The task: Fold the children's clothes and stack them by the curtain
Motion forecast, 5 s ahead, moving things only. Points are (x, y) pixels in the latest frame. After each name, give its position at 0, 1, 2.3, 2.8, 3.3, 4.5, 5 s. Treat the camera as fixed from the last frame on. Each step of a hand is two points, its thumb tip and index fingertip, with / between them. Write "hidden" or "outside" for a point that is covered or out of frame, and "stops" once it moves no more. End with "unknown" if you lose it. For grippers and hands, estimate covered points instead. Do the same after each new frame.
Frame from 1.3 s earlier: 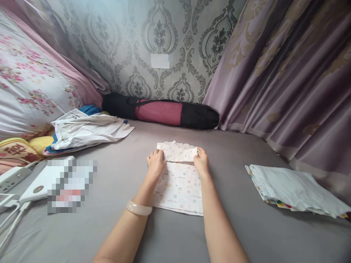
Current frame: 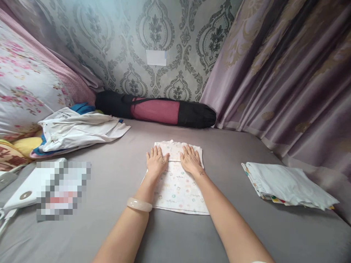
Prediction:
left hand: (168, 154)/(160, 148) (170, 156)/(167, 151) (148, 150)/(149, 144) (154, 149)/(156, 143) (171, 157)/(171, 150) (160, 181)/(164, 174) (181, 215)/(177, 210)
right hand: (182, 153)/(184, 146) (180, 150)/(185, 144) (153, 150)/(155, 143) (157, 150)/(157, 143) (177, 155)/(178, 147) (203, 189)/(198, 177) (191, 202)/(188, 207)

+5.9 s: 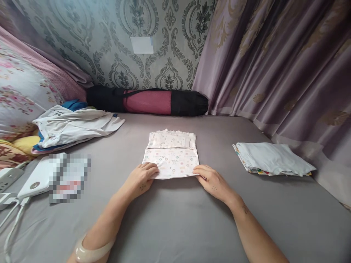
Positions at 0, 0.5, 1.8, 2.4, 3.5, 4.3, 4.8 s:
left hand: (152, 175)/(159, 175) (142, 171)/(147, 169) (149, 149)/(147, 154) (149, 145)/(149, 149) (148, 143)/(147, 148) (171, 154)/(172, 146) (170, 155)/(171, 148)
right hand: (199, 175)/(191, 176) (206, 172)/(201, 171) (199, 151)/(197, 151) (197, 147)/(196, 147) (198, 148)/(197, 145) (174, 152)/(172, 144) (173, 155)/(172, 147)

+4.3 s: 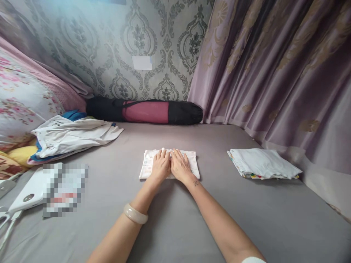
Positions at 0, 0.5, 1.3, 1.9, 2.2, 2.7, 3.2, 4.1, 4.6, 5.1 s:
left hand: (169, 161)/(170, 153) (168, 163)/(169, 156) (164, 160)/(158, 153) (159, 160)/(154, 153) (154, 159)/(150, 153) (157, 158)/(154, 152) (159, 161)/(157, 154) (164, 162)/(160, 155) (169, 163)/(166, 156) (168, 164)/(167, 156)
right hand: (172, 159)/(170, 152) (171, 162)/(170, 155) (177, 161)/(182, 152) (183, 160)/(188, 153) (185, 159)/(192, 153) (182, 158)/(186, 150) (181, 160)/(185, 153) (176, 161)/(179, 153) (173, 163)/(174, 154) (173, 163)/(174, 155)

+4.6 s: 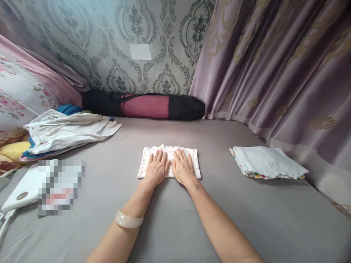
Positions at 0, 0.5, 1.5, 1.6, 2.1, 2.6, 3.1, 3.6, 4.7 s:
left hand: (169, 161)/(166, 153) (168, 162)/(166, 153) (148, 150)/(152, 150) (147, 149)/(149, 149) (139, 147)/(140, 147) (138, 148)/(139, 147) (137, 147)/(138, 147) (133, 147)/(133, 146) (148, 153)/(150, 146)
right hand: (173, 160)/(174, 151) (173, 161)/(174, 152) (160, 158)/(164, 150) (158, 158)/(161, 149) (153, 158)/(157, 149) (147, 158)/(151, 150) (145, 159)/(149, 150) (139, 159)/(142, 150) (151, 159)/(154, 150)

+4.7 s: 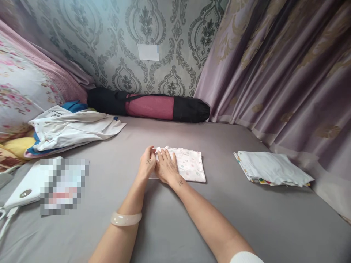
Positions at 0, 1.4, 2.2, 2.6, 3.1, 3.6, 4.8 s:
left hand: (153, 154)/(155, 147) (164, 162)/(169, 159) (164, 161)/(170, 158) (163, 162)/(169, 159) (164, 159)/(164, 155) (166, 156)/(163, 151) (157, 151)/(161, 150)
right hand: (156, 161)/(158, 151) (177, 159)/(179, 150) (182, 158)/(187, 151) (181, 159)/(187, 151) (185, 157)/(193, 152) (186, 157)/(192, 151) (197, 154)/(192, 153)

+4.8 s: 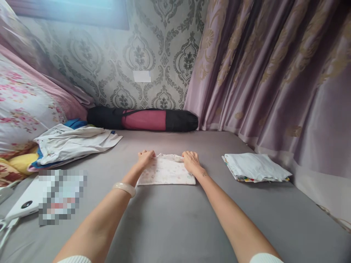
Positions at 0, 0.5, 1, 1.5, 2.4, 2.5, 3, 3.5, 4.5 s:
pale pink patterned child's shirt: (167, 169) (167, 170) (170, 160) (171, 162) (169, 172) stops
left hand: (151, 159)/(155, 158) (149, 158)/(152, 159) (152, 147)/(151, 147) (148, 157)/(152, 157) (150, 177)/(152, 180) (156, 169)/(159, 171) (168, 170)/(168, 162) (168, 168)/(169, 164) (165, 166)/(164, 161)
right hand: (187, 159)/(182, 159) (185, 159)/(182, 159) (193, 149)/(190, 150) (194, 161)/(189, 161) (191, 178)/(185, 178) (183, 171)/(178, 168) (170, 171)/(170, 162) (170, 169)/(170, 162) (172, 168)/(172, 160)

